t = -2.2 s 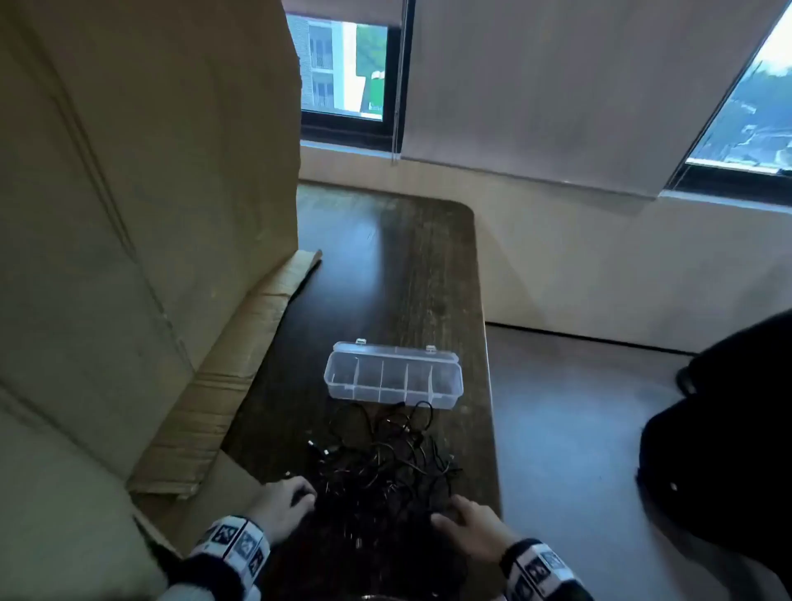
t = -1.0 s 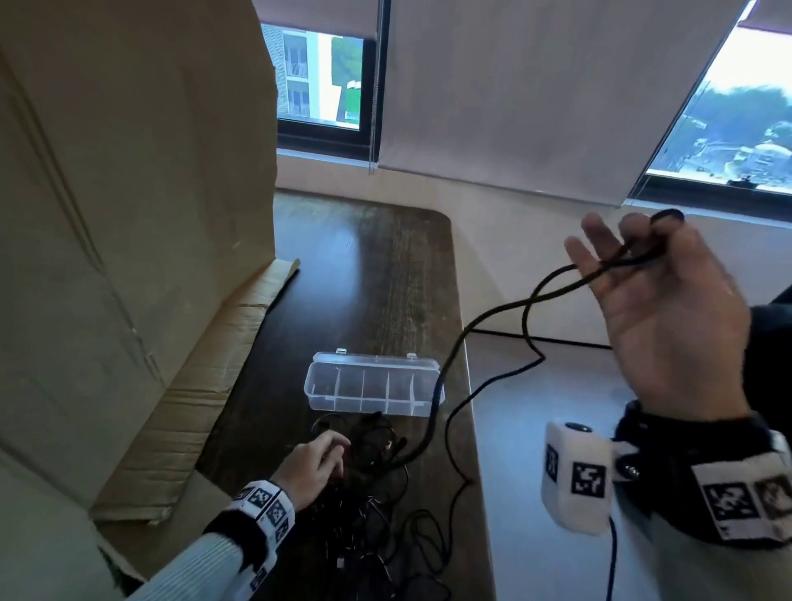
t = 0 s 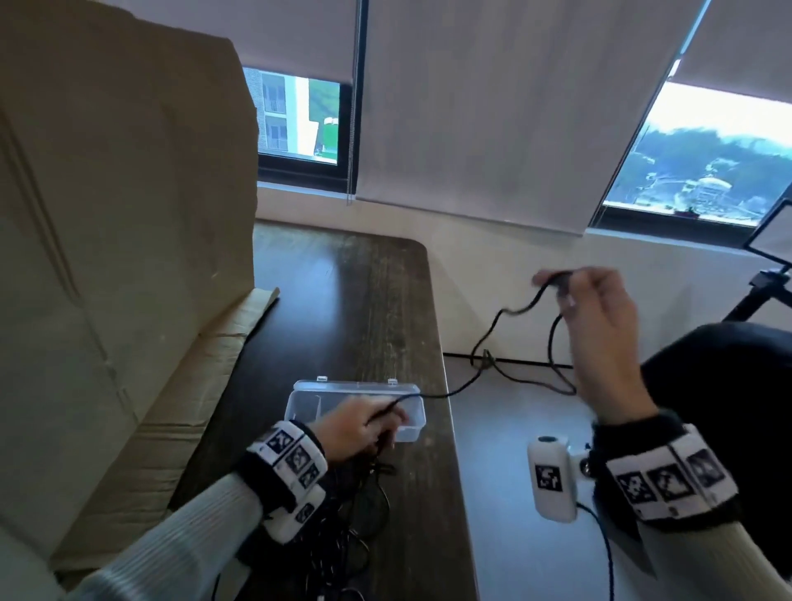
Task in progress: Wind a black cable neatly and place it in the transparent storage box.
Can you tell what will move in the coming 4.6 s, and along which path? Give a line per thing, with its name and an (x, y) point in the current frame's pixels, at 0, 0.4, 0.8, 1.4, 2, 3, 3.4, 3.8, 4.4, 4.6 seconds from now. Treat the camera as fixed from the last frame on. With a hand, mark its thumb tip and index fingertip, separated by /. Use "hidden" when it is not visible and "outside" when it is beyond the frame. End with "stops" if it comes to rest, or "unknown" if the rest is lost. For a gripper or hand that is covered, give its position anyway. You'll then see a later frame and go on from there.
thick black cable: (495, 353) (418, 393) (419, 334) (348, 383) (380, 349) (364, 394) (410, 345) (446, 355) (405, 377) (404, 391)
left hand: (398, 415)/(403, 421) (397, 355)/(395, 348) (309, 297)/(315, 312) (362, 331)/(345, 311) (386, 390)/(363, 377) (369, 363)/(369, 366) (340, 364)/(337, 381) (313, 366)/(316, 386) (322, 336)/(318, 363) (307, 302)/(317, 327)
right hand: (572, 269)/(568, 274) (417, 363)/(415, 381) (472, 345)/(463, 360) (348, 370)/(338, 370) (412, 287)/(397, 301) (381, 340)/(362, 308) (449, 277)/(439, 272) (494, 302)/(485, 290) (413, 308)/(404, 326) (391, 338)/(385, 358)

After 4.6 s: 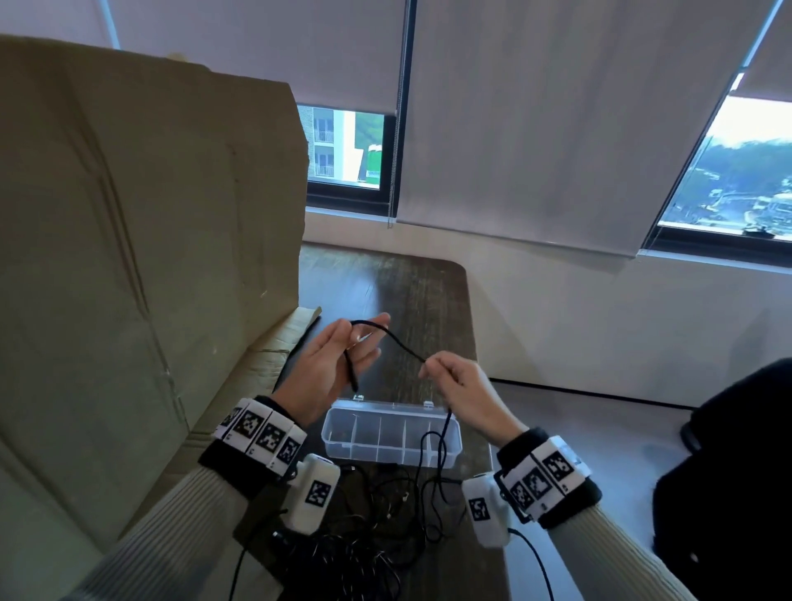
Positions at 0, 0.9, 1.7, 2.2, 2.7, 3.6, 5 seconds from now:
thick black cable: (439, 415) (431, 410) (388, 415) (420, 395) (384, 370) (395, 370) (393, 377)
left hand: (347, 323)/(356, 347) (414, 362)/(416, 387) (371, 323)/(389, 341) (403, 376)/(408, 401) (365, 329)/(395, 344) (392, 350)/(410, 368) (401, 344)/(421, 360)
right hand: (428, 360)/(421, 380) (434, 343)/(429, 361) (393, 420)/(377, 417) (418, 372)/(427, 378) (401, 407)/(397, 424) (435, 379)/(430, 389) (457, 373)/(452, 370)

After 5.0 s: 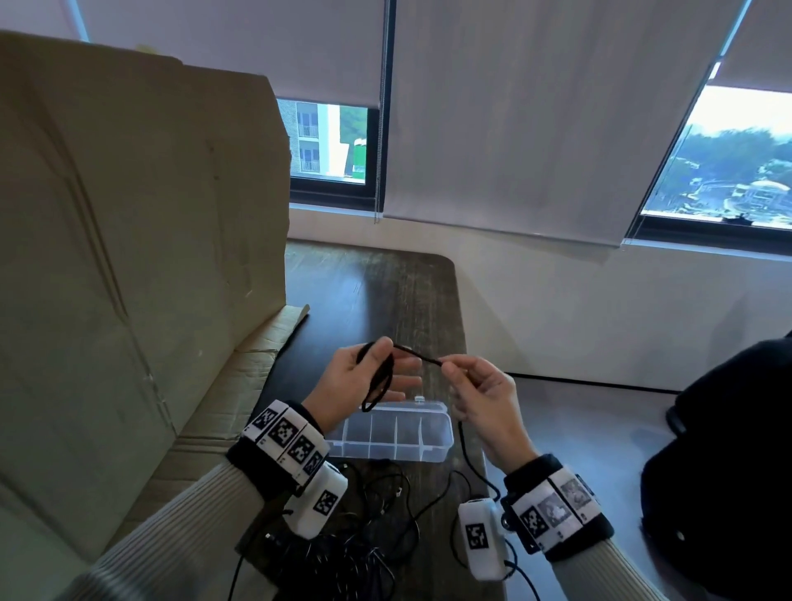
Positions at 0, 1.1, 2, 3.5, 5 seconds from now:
thick black cable: (381, 374) (385, 379) (378, 393) (392, 400) (397, 387)
left hand: (388, 341)/(409, 356) (403, 365)/(413, 371) (394, 370)/(389, 392) (416, 419)/(402, 415) (425, 423)/(408, 380)
right hand: (446, 368)/(440, 366) (432, 367)/(426, 370) (402, 400)/(395, 418) (434, 372)/(425, 373) (434, 375)/(423, 373)

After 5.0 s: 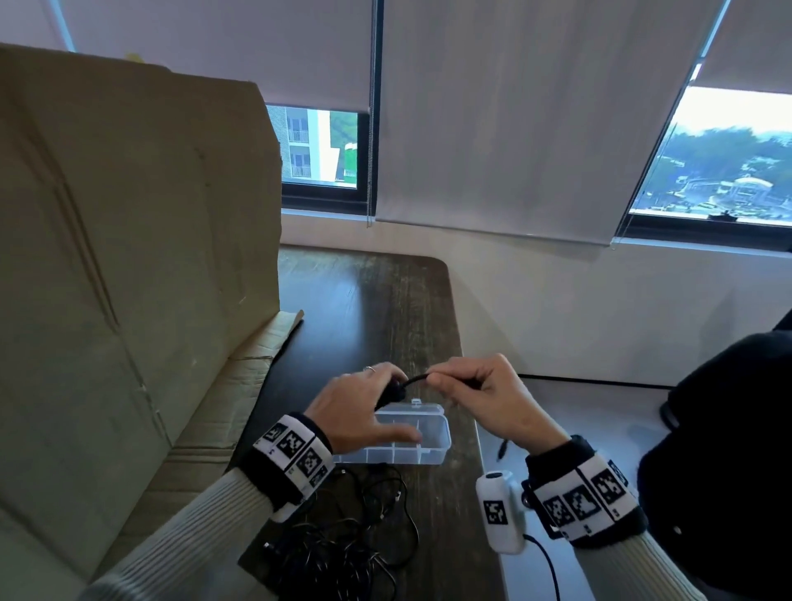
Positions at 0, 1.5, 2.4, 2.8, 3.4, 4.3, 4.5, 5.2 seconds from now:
thick black cable: (394, 390) (342, 357) (392, 377) (415, 443) (410, 390) (399, 378) (397, 381) (393, 367)
left hand: (422, 426)/(404, 383) (340, 314)/(358, 323) (375, 339)/(395, 364) (421, 415)/(409, 436) (445, 415)/(436, 399) (402, 338)/(414, 370) (400, 335)/(416, 367) (380, 313)/(406, 352)
right hand: (430, 378)/(419, 376) (420, 429)/(409, 429) (414, 418)/(400, 424) (401, 421)/(411, 428) (442, 372)/(431, 363) (405, 425)/(400, 405) (416, 433)/(395, 400) (408, 373)/(399, 371)

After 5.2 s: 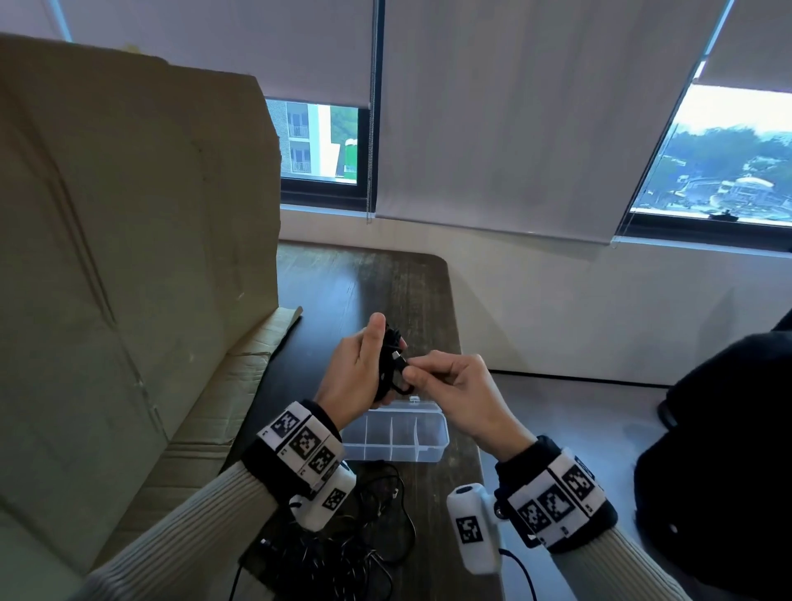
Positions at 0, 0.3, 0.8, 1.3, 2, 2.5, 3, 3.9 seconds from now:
thick black cable: (391, 364) (388, 361) (389, 373) (400, 367) (394, 381) (396, 377) (403, 401) (426, 421)
left hand: (378, 310)/(404, 350) (371, 312)/(403, 350) (381, 325)/(406, 374) (390, 328)/(426, 331) (386, 344)/(424, 358) (389, 353)/(407, 355) (383, 374)/(415, 390) (263, 522)/(266, 520)
right hand: (406, 371)/(397, 369) (411, 369)/(408, 366) (399, 375)/(400, 380) (415, 365)/(411, 366) (402, 385)/(408, 376) (398, 389)/(399, 354) (405, 399)/(405, 387) (432, 419)/(435, 425)

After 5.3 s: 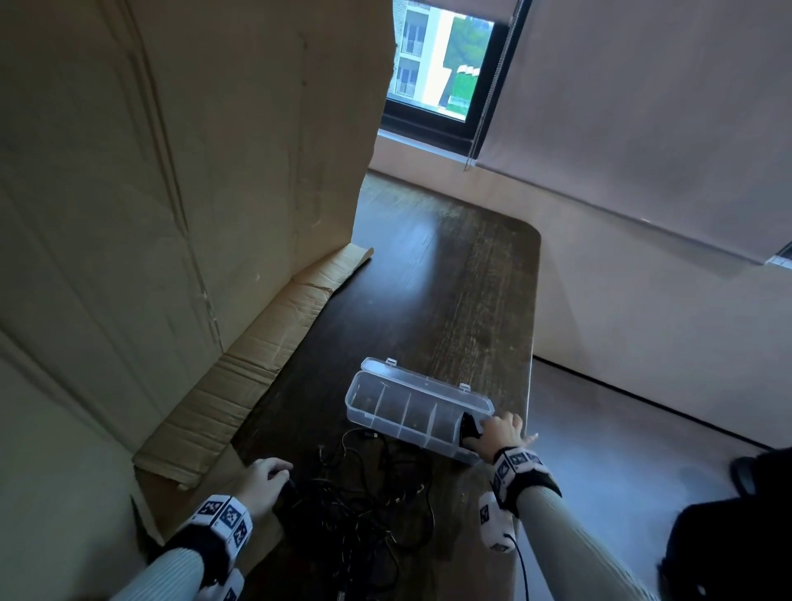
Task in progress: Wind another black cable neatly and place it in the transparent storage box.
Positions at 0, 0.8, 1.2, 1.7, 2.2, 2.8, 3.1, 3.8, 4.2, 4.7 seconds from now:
thin black cable: hidden (381, 446) (467, 420) (620, 454) (517, 518) (481, 442) (551, 439) (428, 439) (450, 447) (556, 421)
left hand: (283, 472)/(291, 470) (394, 516)/(364, 404) (408, 506)/(412, 512) (332, 434)/(338, 445) (336, 389)/(350, 390) (459, 471)/(460, 413) (440, 506)/(437, 488) (437, 405)/(450, 396) (438, 407)/(431, 407) (376, 427)/(382, 437)
right hand: (465, 438)/(481, 426) (390, 454)/(390, 476) (503, 398)/(484, 395) outside (720, 416)/(700, 399) (515, 395)/(495, 418) (696, 377)/(656, 392) (506, 463)/(503, 478) (465, 412)/(446, 422) (706, 364)/(675, 348)

